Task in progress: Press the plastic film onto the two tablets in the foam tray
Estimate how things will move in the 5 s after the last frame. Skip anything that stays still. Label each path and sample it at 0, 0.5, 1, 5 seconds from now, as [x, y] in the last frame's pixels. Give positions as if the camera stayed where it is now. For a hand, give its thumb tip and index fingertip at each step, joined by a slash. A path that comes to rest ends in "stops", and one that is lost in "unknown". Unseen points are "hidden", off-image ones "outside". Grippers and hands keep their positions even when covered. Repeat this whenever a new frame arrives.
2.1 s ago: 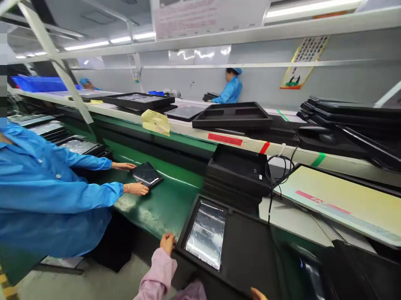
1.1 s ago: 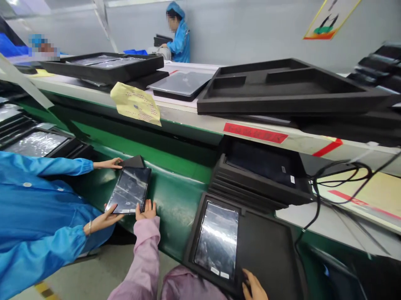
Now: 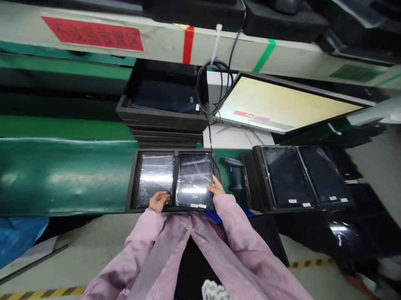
left hand: [167, 194]/[166, 193] [166, 197]/[160, 188] [150, 196]/[144, 186] [169, 173]/[170, 168]
right hand: [206, 186]/[206, 174] [206, 188]/[211, 175] [209, 197]/[205, 185] unknown

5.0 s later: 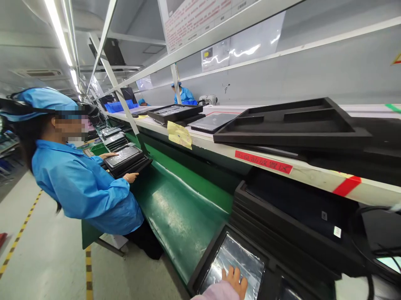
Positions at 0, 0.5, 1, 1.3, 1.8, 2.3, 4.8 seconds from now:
left hand: [246, 290]/[248, 282] outside/[242, 286] outside [242, 294]/[238, 272] [238, 291]/[234, 269] outside/[230, 282] [245, 297]/[246, 280]

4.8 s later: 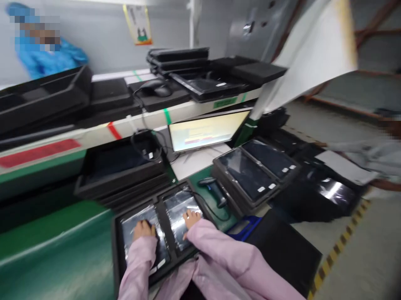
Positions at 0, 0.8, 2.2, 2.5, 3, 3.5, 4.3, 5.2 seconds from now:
left hand: [151, 231]/[148, 222] [150, 224]/[144, 218] [156, 240]/[150, 231] [152, 227]/[144, 220] [160, 247]/[153, 234] [159, 241]/[152, 233] [151, 246]/[145, 238] [139, 249]/[133, 241]

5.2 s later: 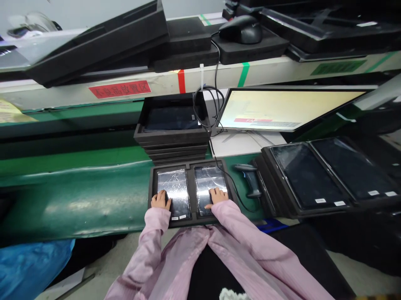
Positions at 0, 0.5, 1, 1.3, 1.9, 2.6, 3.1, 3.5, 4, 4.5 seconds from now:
left hand: [170, 200]/[166, 192] [171, 200]/[167, 192] [171, 200]/[166, 191] [180, 208]/[177, 199] [174, 204]/[171, 196] [179, 206]/[177, 197] [180, 202]/[177, 193] [178, 200]/[173, 190] [175, 200]/[170, 190] [183, 205]/[178, 195]

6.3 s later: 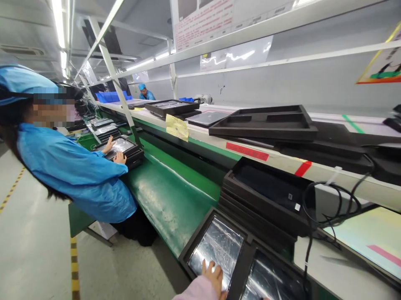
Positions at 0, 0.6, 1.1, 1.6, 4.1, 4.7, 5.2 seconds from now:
left hand: [229, 298]/[228, 276] [227, 286]/[223, 269] [221, 289]/[226, 276] [218, 279]/[219, 264] unknown

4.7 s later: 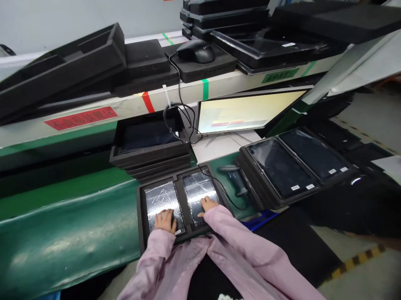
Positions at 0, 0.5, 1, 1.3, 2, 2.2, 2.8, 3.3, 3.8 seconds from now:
clear plastic film sheet: [164, 209] [164, 209] [164, 209] [164, 209] [164, 209] [164, 209] [164, 209] [159, 219] [159, 214]
left hand: [172, 218]/[172, 210] [167, 217]/[165, 208] [174, 220]/[173, 209] [167, 205]/[162, 195] [167, 185]/[167, 181] [170, 182]/[171, 181] [166, 184]/[167, 184] [160, 232]/[164, 226] [153, 249]/[148, 241]

